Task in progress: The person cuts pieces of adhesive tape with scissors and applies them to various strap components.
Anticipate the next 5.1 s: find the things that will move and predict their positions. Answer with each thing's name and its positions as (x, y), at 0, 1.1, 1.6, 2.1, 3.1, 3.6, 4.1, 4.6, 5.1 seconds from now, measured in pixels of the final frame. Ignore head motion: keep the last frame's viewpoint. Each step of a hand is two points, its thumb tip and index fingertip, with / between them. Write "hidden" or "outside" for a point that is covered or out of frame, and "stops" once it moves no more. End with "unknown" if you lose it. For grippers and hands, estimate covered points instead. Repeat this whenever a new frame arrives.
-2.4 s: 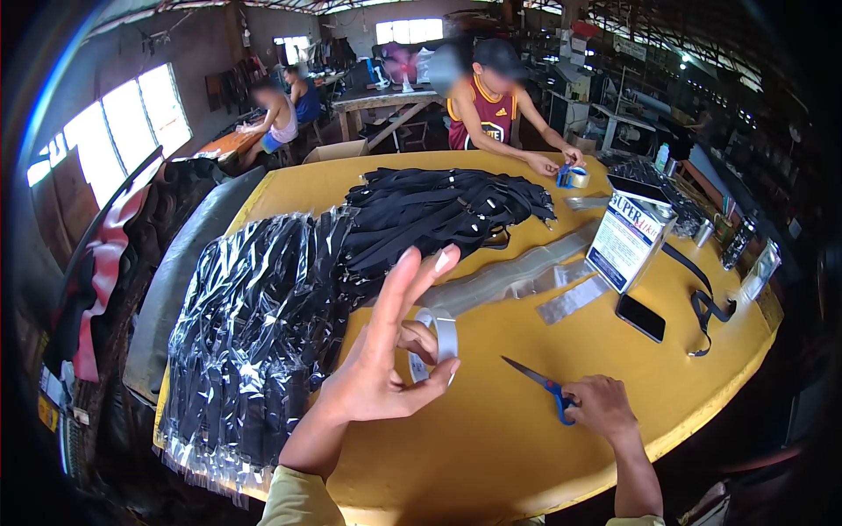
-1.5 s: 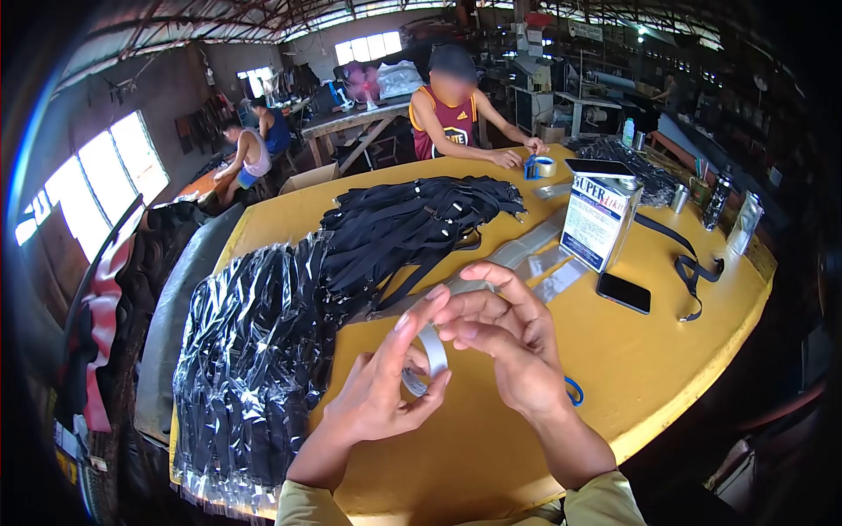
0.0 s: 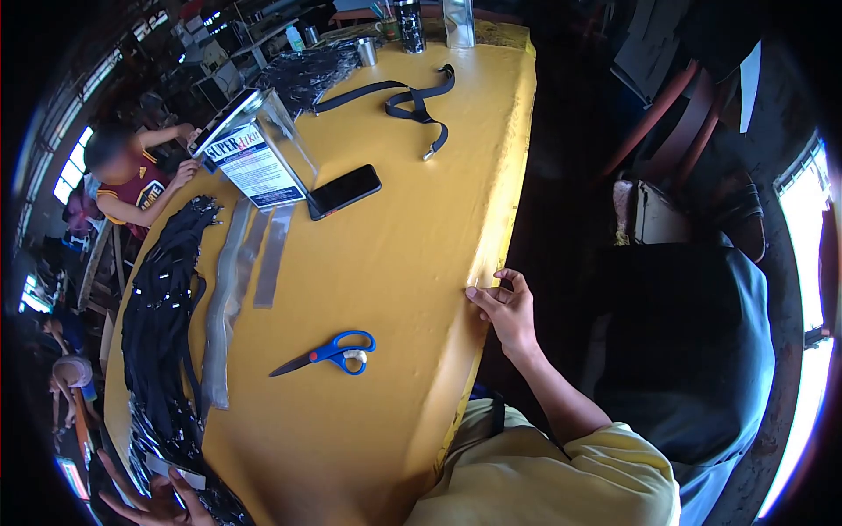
white tape roll: (175, 473) (173, 470) (169, 483) (160, 524) (153, 476) (155, 463) (172, 459) (169, 463) (195, 462)
right hand: (470, 288)/(493, 277) (472, 293)/(488, 278) (500, 238)/(516, 212) (159, 487)/(123, 463) (160, 459)/(115, 462) (150, 440)/(109, 433) (160, 430)/(109, 411) (161, 437)/(112, 422) (160, 419)/(105, 370)

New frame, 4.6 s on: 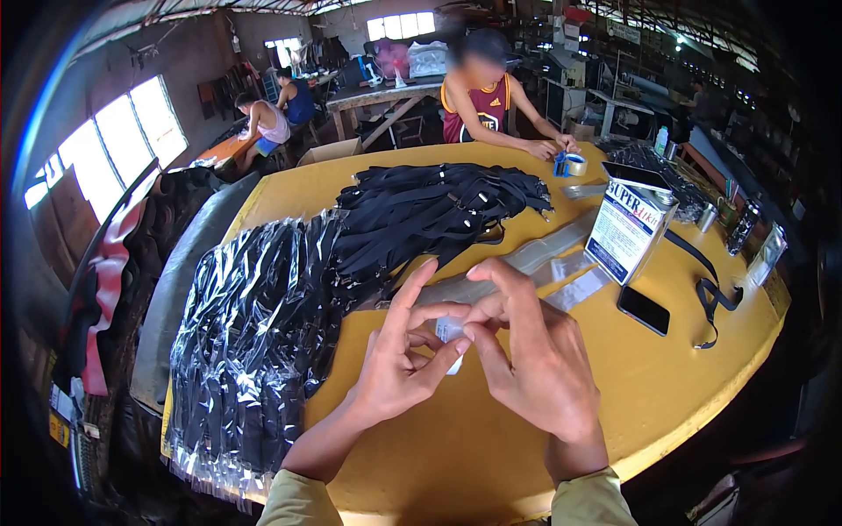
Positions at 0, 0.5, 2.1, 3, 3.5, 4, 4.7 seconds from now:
blue-handled scissors: (554, 396) (554, 396) (594, 333) (566, 332) (566, 330) (562, 329) (529, 374)
white tape roll: (449, 343) (464, 368) (412, 367) (419, 380) (418, 382) (417, 384) (407, 365)
small piece of tape: hidden hidden hidden hidden (427, 324) (413, 293) (399, 281)
left hand: (464, 341)/(428, 259) (471, 365)/(442, 272) (423, 362)/(352, 245) (430, 370)/(357, 248) (428, 370)/(355, 249) (431, 370)/(348, 241) (422, 366)/(317, 260)
right hand: (482, 325)/(483, 265) (490, 312)/(491, 218) (615, 402)/(604, 330) (587, 398)/(571, 331) (603, 376)/(572, 331) (597, 376)/(569, 327) (541, 408)/(540, 394)

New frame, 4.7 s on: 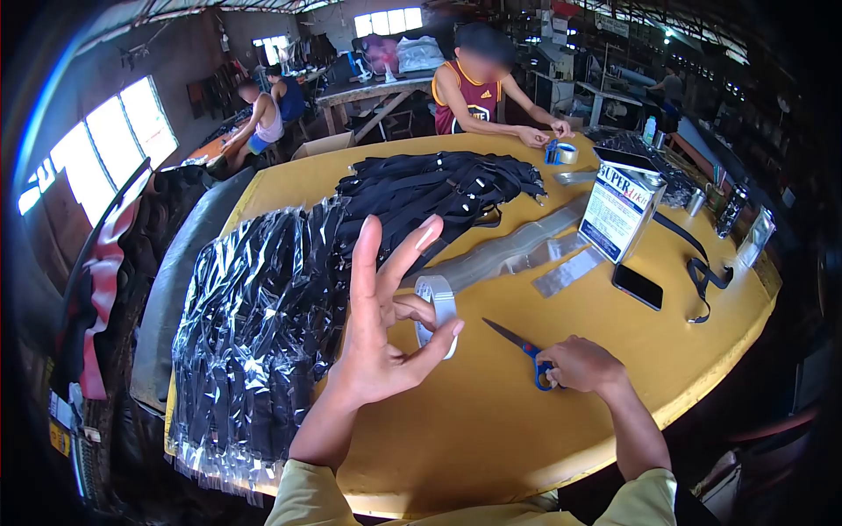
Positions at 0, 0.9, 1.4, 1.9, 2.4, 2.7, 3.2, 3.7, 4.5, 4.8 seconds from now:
blue-handled scissors: (531, 350) (502, 344) stops
white tape roll: (437, 316) (436, 303) (428, 306) (435, 312) (433, 308) (428, 299) (407, 297) (513, 338) stops
small piece of tape: (426, 238) (503, 293) (651, 423) (646, 423) (646, 419) (645, 421) (647, 419) hidden hidden hidden
left hand: (445, 323)/(358, 212) (443, 304)/(361, 214) (410, 279)/(330, 209) (417, 285)/(354, 214) (410, 276)/(359, 208) (403, 271)/(354, 202) (384, 279)/(350, 220) (495, 350)/(426, 269) (518, 373)/(504, 276) (518, 365)/(495, 272)
right hand: (548, 376)/(546, 364) (515, 294)/(538, 252) (650, 427)/(662, 425) (648, 424)/(654, 429) (646, 421)/(652, 426) (648, 422)/(654, 427) (664, 430)/(670, 431) (498, 403)/(547, 323) (498, 393)/(552, 327) (508, 394)/(547, 342)

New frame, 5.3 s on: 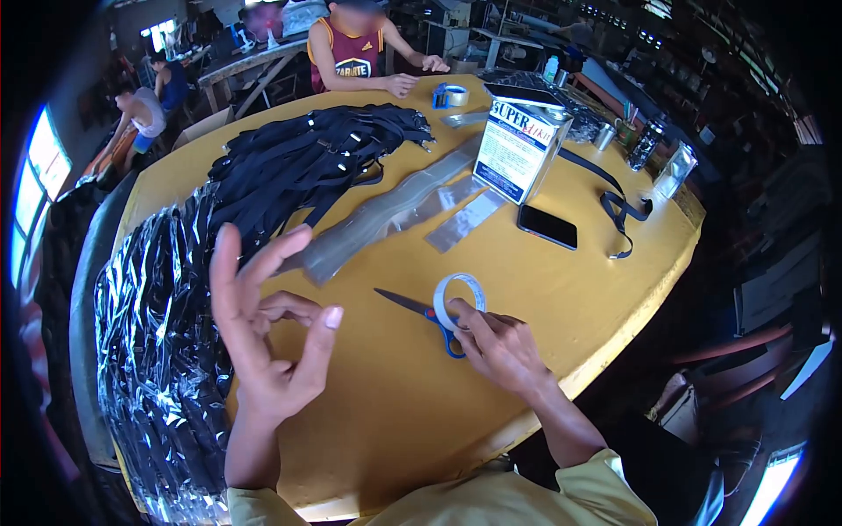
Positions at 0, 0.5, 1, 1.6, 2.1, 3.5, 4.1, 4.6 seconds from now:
blue-handled scissors: (433, 314) (433, 314) (471, 306) (642, 233) (618, 219) (594, 227) stops
white tape roll: (459, 301) (389, 352) (400, 354) (588, 214) (576, 198) (567, 198) stops
left hand: (330, 307)/(221, 224) (272, 298)/(163, 225) (420, 392)/(421, 309) (587, 235)/(607, 177) (570, 196)/(594, 159) outside/(623, 503) (460, 330)/(470, 301) outside
right hand: (466, 333)/(457, 303) (407, 381)/(385, 350) (487, 327)/(487, 292) (643, 249)/(652, 233) (616, 224)/(625, 220) (307, 381)/(300, 370) (305, 317)/(300, 324) (302, 319)/(295, 327)

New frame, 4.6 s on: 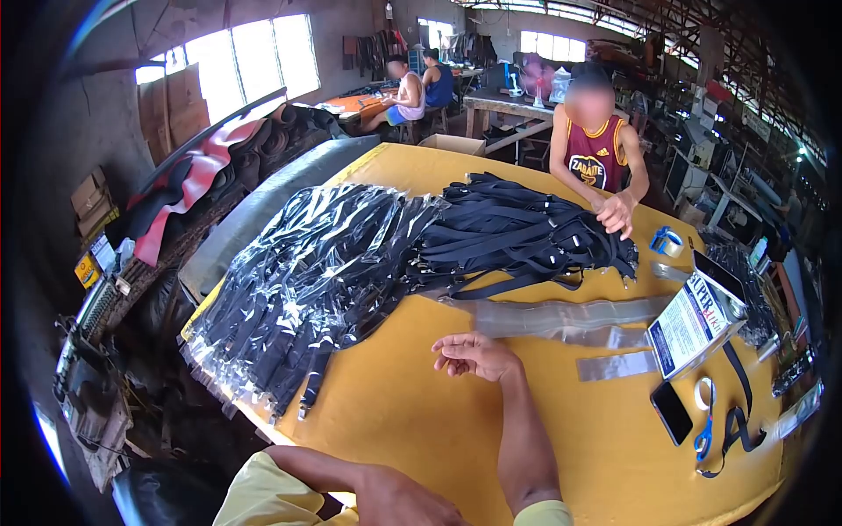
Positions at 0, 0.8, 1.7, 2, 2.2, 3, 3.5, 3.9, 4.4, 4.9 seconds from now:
left hand: outside outside outside outside outside/(377, 525) outside (352, 498)/(380, 525) outside outside outside

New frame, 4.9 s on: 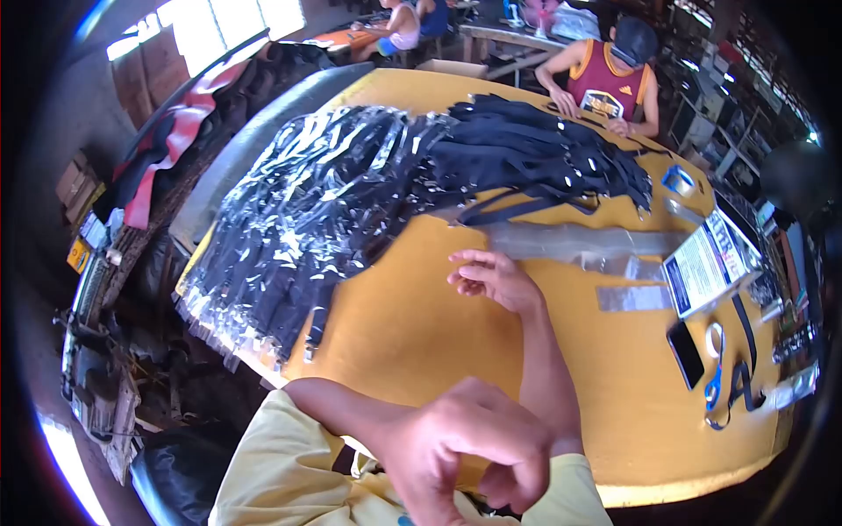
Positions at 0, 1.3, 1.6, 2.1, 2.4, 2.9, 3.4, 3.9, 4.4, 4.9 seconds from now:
black strap with metal clips: hidden hidden hidden hidden hidden hidden (568, 167) (564, 138) (553, 104) (554, 94)
left hand: outside/(508, 509) outside/(491, 488) (487, 515)/(498, 489) (459, 521)/(499, 480) (452, 524)/(487, 465) (485, 257)/(496, 287) (502, 244)/(503, 276) stops
right hand: (464, 269)/(453, 260) (464, 266)/(452, 258) (464, 268)/(453, 260) (465, 267)/(453, 259) (466, 266)/(455, 259) (482, 255)/(472, 251) (610, 144)/(611, 148) (612, 105)/(613, 97) (615, 63)/(629, 51) (627, 30)/(653, 12)

